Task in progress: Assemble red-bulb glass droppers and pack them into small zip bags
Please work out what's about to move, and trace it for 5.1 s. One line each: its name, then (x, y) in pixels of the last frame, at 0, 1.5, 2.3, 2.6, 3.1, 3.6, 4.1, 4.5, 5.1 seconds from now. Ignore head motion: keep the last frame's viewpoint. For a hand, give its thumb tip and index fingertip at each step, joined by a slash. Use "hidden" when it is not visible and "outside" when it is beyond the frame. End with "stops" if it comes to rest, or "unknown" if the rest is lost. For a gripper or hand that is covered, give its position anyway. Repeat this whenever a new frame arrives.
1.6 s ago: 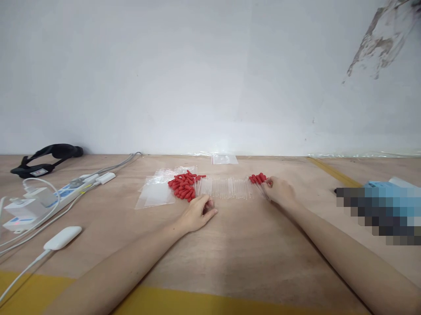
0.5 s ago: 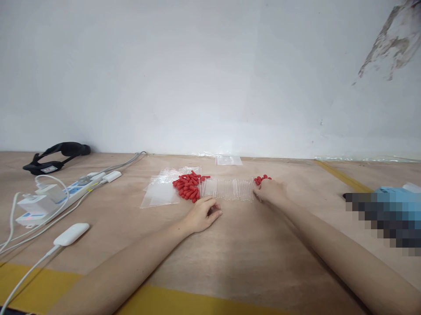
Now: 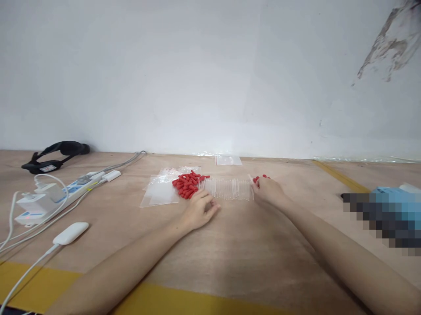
red rubber bulb: hidden (214, 206) (217, 213) (217, 215) (217, 214) (260, 173) hidden hidden hidden
clear glass dropper tube: hidden (232, 204) (231, 213) (231, 216) (228, 214) (267, 178) hidden hidden hidden
left hand: (217, 204)/(214, 206) (218, 210)/(216, 209) (221, 215)/(221, 216) (223, 219)/(222, 218) (223, 217)/(222, 213) (216, 214)/(210, 215) (215, 214)/(214, 213) (215, 213)/(210, 215) (190, 168)/(189, 169)
right hand: (254, 185)/(257, 190) (238, 206)/(232, 204) (235, 214)/(232, 217) (234, 215)/(236, 221) (229, 214)/(232, 221) (265, 180)/(268, 186) (261, 184)/(269, 191) (254, 183)/(257, 186) (245, 201)/(241, 202)

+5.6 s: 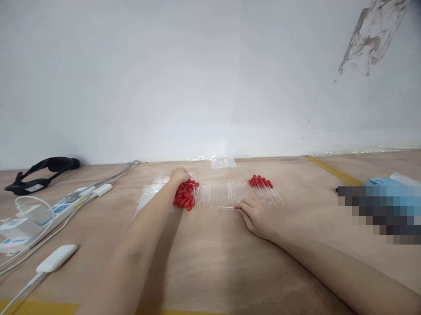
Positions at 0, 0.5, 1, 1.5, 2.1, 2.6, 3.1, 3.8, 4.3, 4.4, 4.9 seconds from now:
red rubber bulb: hidden (203, 206) (205, 212) (210, 220) (210, 224) (211, 223) (257, 171) hidden hidden hidden hidden
clear glass dropper tube: (228, 207) (228, 207) (221, 211) (224, 218) (224, 222) (222, 222) (265, 177) hidden hidden hidden hidden
left hand: (191, 177)/(188, 177) (207, 210)/(205, 207) (211, 216)/(210, 215) (214, 221)/(215, 223) (216, 227)/(217, 225) (215, 226)/(216, 224) (210, 219)/(205, 223) (210, 219)/(206, 221) (211, 219)/(207, 222) (210, 219)/(206, 222) (201, 207)/(197, 212)
right hand: (241, 210)/(235, 210) (241, 210)/(231, 207) (234, 216)/(222, 212) (231, 217)/(225, 220) (230, 221)/(230, 227) (225, 222)/(228, 230) (261, 179)/(266, 187) (256, 188)/(257, 187) (253, 188)/(255, 191) (251, 188)/(254, 194) (251, 189)/(251, 190)

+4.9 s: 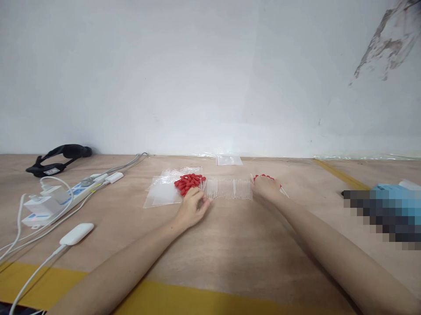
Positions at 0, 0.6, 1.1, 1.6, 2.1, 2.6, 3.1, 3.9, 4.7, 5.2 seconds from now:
red rubber bulb: hidden hidden (195, 166) (213, 204) (215, 206) (217, 214) (217, 216) (270, 174) hidden hidden
clear glass dropper tube: hidden (235, 202) (235, 202) (232, 204) (230, 209) (231, 213) (230, 217) (278, 181) hidden hidden
left hand: (208, 198)/(205, 203) (203, 178)/(206, 177) (200, 169)/(200, 166) (218, 208)/(211, 207) (220, 210)/(220, 209) (223, 218)/(224, 218) (224, 219)/(224, 219) (216, 213)/(217, 211) (216, 212)/(217, 211) (198, 190)/(203, 188)
right hand: (256, 186)/(257, 187) (243, 207)/(237, 200) (243, 206)/(238, 204) (241, 206)/(232, 204) (236, 213)/(231, 211) (236, 214)/(234, 217) (232, 215)/(234, 224) (275, 180)/(277, 184) (256, 187)/(259, 193) (254, 185)/(255, 188)

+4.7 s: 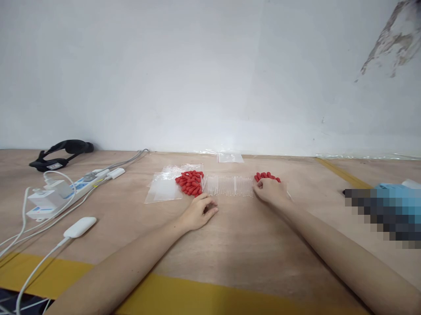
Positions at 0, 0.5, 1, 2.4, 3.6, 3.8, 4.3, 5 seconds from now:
red rubber bulb: hidden hidden hidden (219, 209) (263, 170) hidden hidden hidden
clear glass dropper tube: hidden hidden (243, 193) (231, 210) (269, 178) hidden hidden hidden
left hand: (217, 208)/(217, 208) (199, 186)/(203, 185) (196, 185)/(198, 189) (224, 212)/(224, 214) (219, 210)/(219, 208) (219, 211)/(219, 210) (219, 210)/(219, 209) (196, 170)/(199, 168)
right hand: (257, 184)/(259, 191) (255, 182)/(255, 186) (246, 197)/(244, 193) (236, 210)/(232, 212) (267, 180)/(268, 185) (265, 182)/(267, 186) (256, 182)/(257, 185) (254, 189)/(252, 189)

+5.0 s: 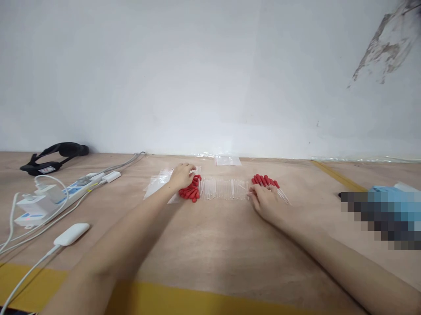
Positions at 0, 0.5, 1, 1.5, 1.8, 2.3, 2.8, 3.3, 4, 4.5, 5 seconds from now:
red rubber bulb: hidden (200, 171) (212, 202) (217, 208) (214, 209) (215, 205) (218, 214) (217, 213) (220, 214) (249, 179) (247, 183)
clear glass dropper tube: (251, 193) (243, 193) (240, 202) (231, 209) (228, 211) (229, 209) (230, 215) (229, 213) (231, 214) (252, 188) (248, 193)
left hand: (194, 173)/(196, 171) (197, 172)/(203, 170) (213, 208)/(207, 201) (219, 215)/(213, 207) (221, 214)/(217, 209) (221, 209)/(219, 206) (222, 215)/(223, 215) (222, 216)/(224, 205) (222, 220)/(223, 201) (217, 216)/(218, 208) (218, 216)/(219, 211)
right hand: (251, 192)/(250, 192) (248, 201)/(242, 196) (243, 205)/(241, 205) (235, 212)/(232, 212) (233, 215)/(231, 214) (232, 215)/(231, 216) (233, 216)/(232, 219) (234, 212)/(232, 216) (231, 212)/(231, 217) (255, 184)/(254, 188) (253, 183)/(255, 187)

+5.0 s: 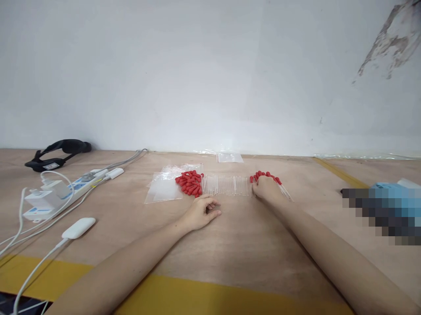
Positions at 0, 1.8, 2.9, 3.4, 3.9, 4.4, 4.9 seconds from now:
red rubber bulb: hidden (206, 176) (218, 200) (220, 208) (221, 209) (223, 210) hidden
clear glass dropper tube: hidden (239, 198) (232, 203) (233, 208) (232, 210) (236, 211) hidden
left hand: (220, 212)/(221, 207) (208, 175)/(208, 173) (222, 204)/(222, 203) (224, 210)/(225, 212) (225, 212)/(226, 212) (224, 214)/(226, 205) (222, 212)/(223, 208)
right hand: (255, 179)/(257, 184) (245, 201)/(242, 201) (237, 208)/(238, 210) (239, 209)/(237, 213) (236, 209)/(237, 216) (240, 210)/(240, 215) (258, 183)/(261, 192)

